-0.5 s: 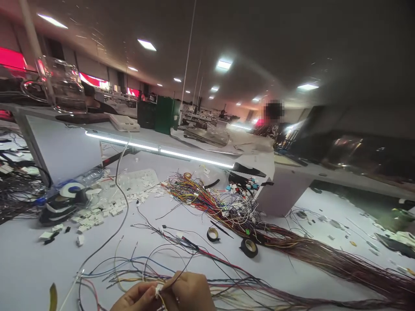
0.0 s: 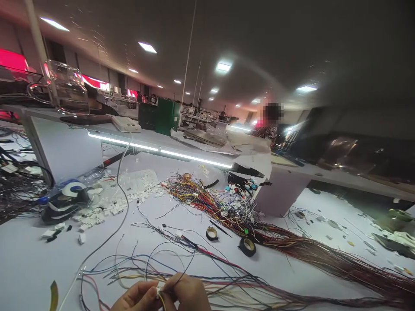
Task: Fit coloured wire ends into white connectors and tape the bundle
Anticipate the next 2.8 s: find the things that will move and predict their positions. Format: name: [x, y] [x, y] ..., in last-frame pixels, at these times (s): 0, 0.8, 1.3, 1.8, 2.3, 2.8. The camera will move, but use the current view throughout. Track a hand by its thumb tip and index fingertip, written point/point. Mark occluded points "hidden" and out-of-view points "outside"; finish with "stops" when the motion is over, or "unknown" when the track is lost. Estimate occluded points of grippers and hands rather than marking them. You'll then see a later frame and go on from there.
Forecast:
coloured wire bundle with white connector: [161, 291] [127, 296] [121, 284] [134, 268] [145, 264] [150, 254]
right hand: [162, 294]/[160, 294] [185, 240]/[183, 226] [210, 256]/[210, 257] [161, 275]/[158, 266] [160, 265]/[156, 272] [158, 248]/[153, 248]

